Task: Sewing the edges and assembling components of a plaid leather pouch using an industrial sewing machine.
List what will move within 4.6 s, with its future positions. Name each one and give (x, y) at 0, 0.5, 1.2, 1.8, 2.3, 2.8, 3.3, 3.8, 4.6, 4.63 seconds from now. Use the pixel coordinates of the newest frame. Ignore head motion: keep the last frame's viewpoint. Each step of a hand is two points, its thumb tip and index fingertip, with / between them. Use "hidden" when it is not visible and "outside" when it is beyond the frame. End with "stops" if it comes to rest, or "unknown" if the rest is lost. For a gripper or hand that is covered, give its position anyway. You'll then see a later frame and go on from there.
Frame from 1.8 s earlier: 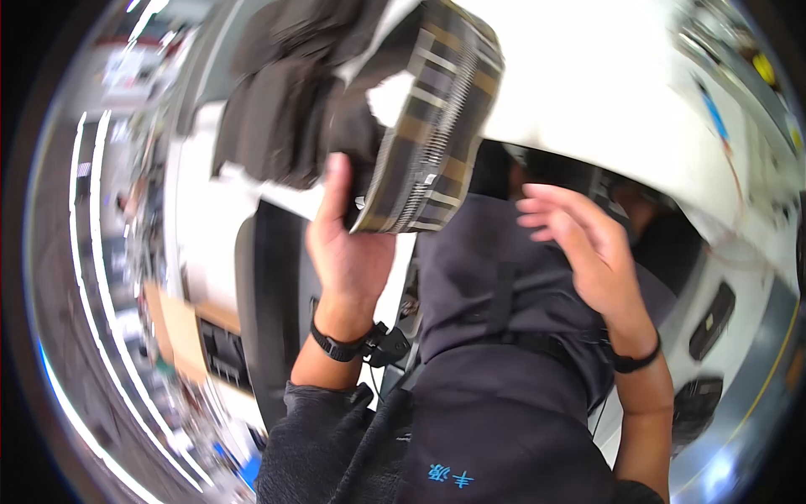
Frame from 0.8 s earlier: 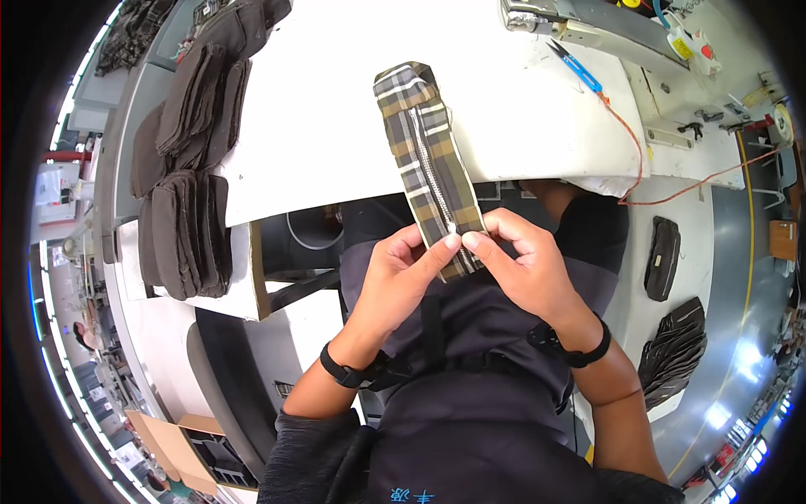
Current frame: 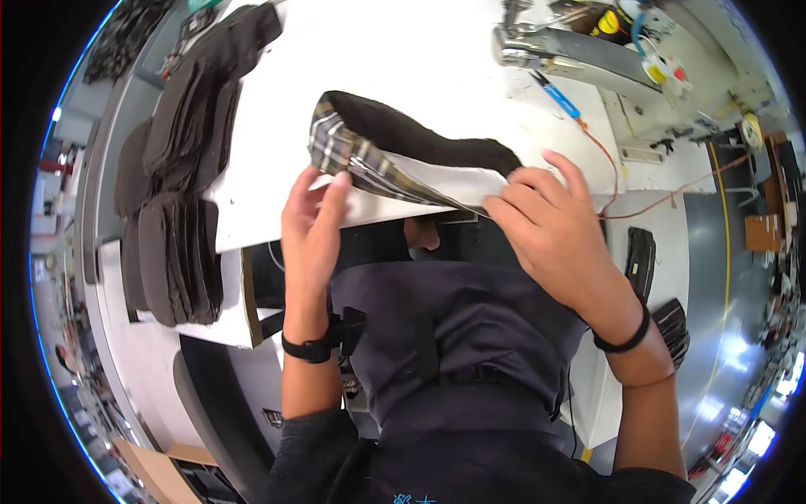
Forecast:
plaid zippered gusset loop: (409, 164) (426, 143) (426, 143) (426, 143) (426, 143) (426, 143) (426, 143) (426, 143) (397, 93) (398, 90)
plaid pouch panel: (640, 262) (640, 262) (638, 265) (652, 286) (511, 375) (541, 346) (547, 327) (475, 296) (387, 160) (388, 158)
left hand: (338, 179)/(332, 164) (324, 187)/(346, 185) (658, 456)/(695, 447) outside (353, 292)/(341, 283) (365, 327)/(369, 311) (401, 357)/(394, 337) (376, 313)/(364, 278) (372, 108)/(372, 95) (374, 95)/(372, 81)
right hand: (508, 225)/(501, 210) (536, 290)/(534, 273) (635, 287)/(639, 282) (677, 293)/(675, 286) (570, 380)/(554, 370) (582, 355)/(570, 345) (587, 332)/(575, 322) (532, 295)/(509, 288) (419, 128)/(423, 119) (416, 119)/(420, 113)

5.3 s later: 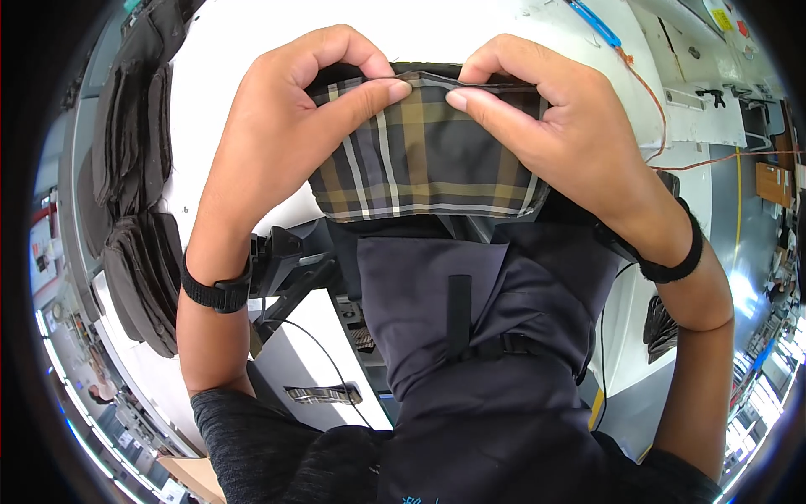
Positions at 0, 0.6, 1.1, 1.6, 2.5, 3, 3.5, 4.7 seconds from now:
plaid zippered gusset loop: (426, 69) (427, 77) (440, 82) (433, 84) (502, 88) (495, 88) (495, 85) (554, 137)
left hand: (391, 96)/(376, 88) (392, 99)/(369, 94) (407, 112)/(407, 79) (409, 116)/(398, 84) (380, 106)/(381, 92) (379, 110)/(387, 91) (373, 115)/(388, 92) (376, 124)/(393, 101)
right hand: (470, 101)/(479, 93) (472, 103)/(491, 99) (465, 109)/(492, 105) (465, 107)/(483, 99) (529, 117)/(532, 110) (527, 115)/(543, 112) (521, 111)/(547, 108) (520, 111)/(554, 116)

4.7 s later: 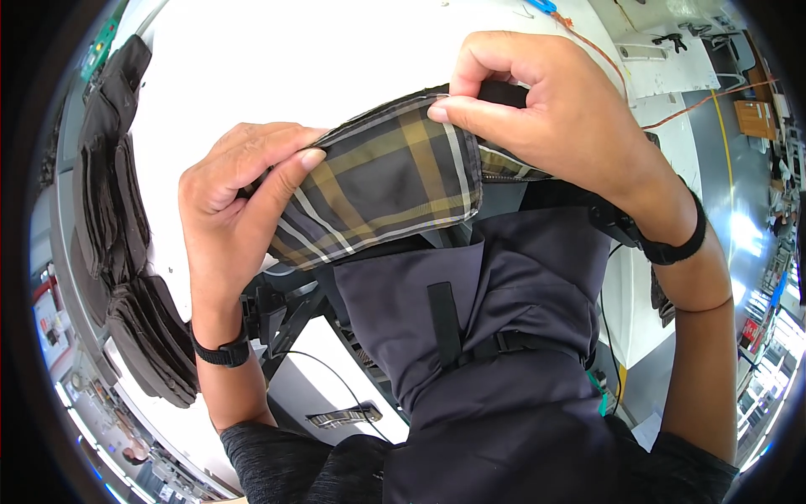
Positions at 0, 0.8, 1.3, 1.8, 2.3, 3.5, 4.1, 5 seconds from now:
plaid zippered gusset loop: (497, 126) (529, 185) (583, 185) (519, 159) (442, 133) (431, 105) (422, 78) (381, 15)
plaid pouch panel: (374, 180) (366, 180) (368, 81) (335, 26) outside outside outside outside
left hand: (309, 160)/(318, 135) (333, 124)/(342, 105) outside outside unknown
right hand: (447, 110)/(486, 106) (384, 126)/(412, 122) (448, 10)/(437, 33) outside/(459, 7) outside (442, 43)/(405, 18) (430, 17)/outside (399, 29)/(439, 58)

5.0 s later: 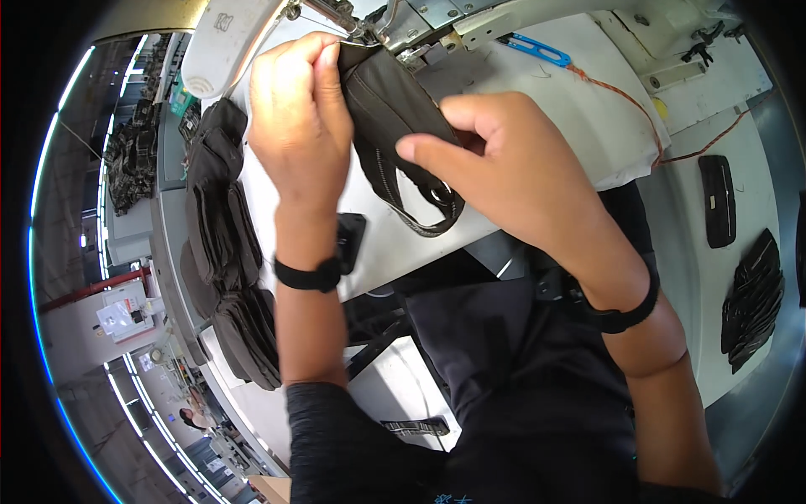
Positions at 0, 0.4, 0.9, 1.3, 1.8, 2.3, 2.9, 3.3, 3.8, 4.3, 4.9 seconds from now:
plaid zippered gusset loop: (401, 139) (398, 161) (404, 156) (424, 159) (445, 171) (427, 132) (408, 172) (407, 162) (387, 168) (393, 167) (426, 206)
plaid pouch panel: (343, 53) (362, 56) (366, 51) (349, 54) (330, 70) (347, 103) (351, 94) (348, 104) (346, 82) (351, 83) (335, 114)
left hand: (332, 54)/(327, 44) (353, 98)/(368, 65) (355, 91)/(372, 64) (373, 87)/(374, 67) (390, 81)/(380, 68) (398, 163)/(402, 125) (378, 148)/(388, 116) (415, 170)/(394, 124) (339, 149)/(368, 116) (348, 154)/(379, 125) (400, 171)/(395, 139)
right hand: (416, 146)/(454, 158) (395, 111)/(394, 86) (406, 98)/(392, 77) (403, 88)/(392, 81) (406, 94)/(391, 84) (439, 153)/(425, 111) (437, 167)/(425, 122) (439, 172)/(425, 128) (419, 173)/(407, 127) (426, 175)/(412, 128) (443, 160)/(418, 133)

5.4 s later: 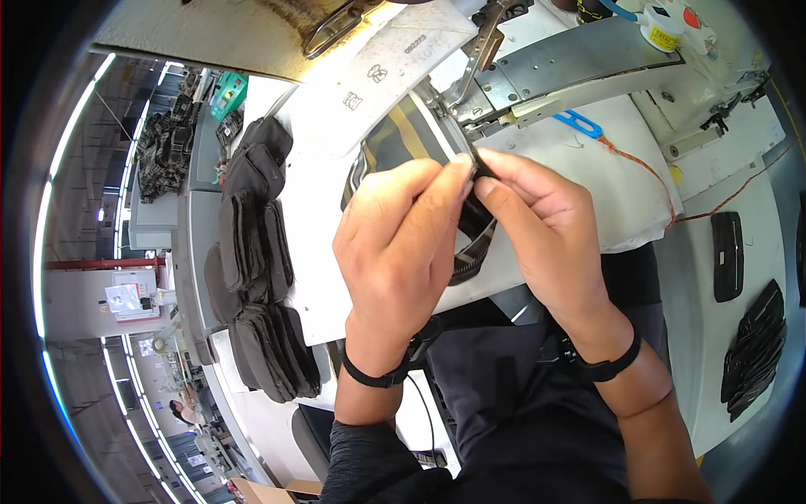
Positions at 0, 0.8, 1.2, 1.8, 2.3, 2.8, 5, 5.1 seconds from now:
plaid zippered gusset loop: (472, 227) (454, 212) (448, 178) (435, 217) (434, 222) (438, 222) (504, 310) (508, 310)
plaid pouch panel: (401, 145) (405, 112) (282, 208) (414, 109) (417, 110) (417, 105) (418, 191) (419, 192)
left hand: (453, 195)/(457, 167) (439, 156)/(448, 135) (401, 137)/(401, 118) (402, 161)/(445, 136) (410, 165)/(446, 134) (416, 162)/(443, 137) (491, 282)/(507, 248) (496, 279)/(510, 246)
right hand: (484, 185)/(468, 157) (460, 156)/(450, 150) (493, 202)/(484, 172) (475, 181)/(464, 150) (460, 180)/(449, 157) (464, 170)/(453, 142) (510, 265)/(489, 222) (512, 264)/(489, 222)

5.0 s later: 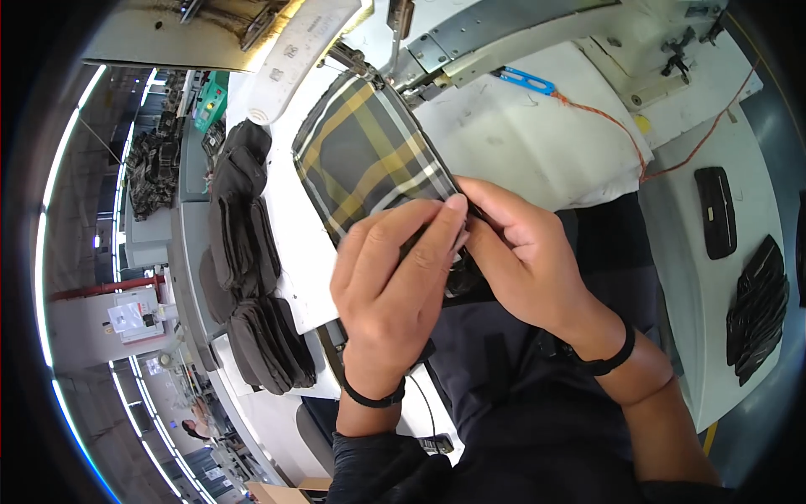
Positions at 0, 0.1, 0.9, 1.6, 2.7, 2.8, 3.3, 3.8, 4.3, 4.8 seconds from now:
plaid zippered gusset loop: (463, 267) (467, 266) (425, 193) (402, 155) (387, 165) (380, 165) (374, 172) (405, 181) (411, 133) (407, 146)
plaid pouch panel: (368, 161) (369, 162) (339, 126) (354, 94) (366, 92) (360, 89) (370, 87) (364, 87) (346, 104) (360, 108)
left hand: (449, 241)/(453, 202) (453, 238)/(455, 199) (404, 149)/(403, 122) (384, 125)/(367, 106) (361, 133)/(379, 106) (356, 128)/(374, 102) (360, 117)/(376, 96) (379, 112)/(373, 104) (381, 146)/(377, 111) (373, 142)/(370, 115)
right hand: (467, 223)/(441, 184) (468, 221)/(440, 183) (424, 144)/(405, 127) (404, 137)/(406, 110) (414, 145)/(405, 117) (410, 139)/(402, 115) (401, 127)/(402, 114) (400, 118)/(398, 115) (424, 151)/(413, 118) (431, 162)/(410, 129)

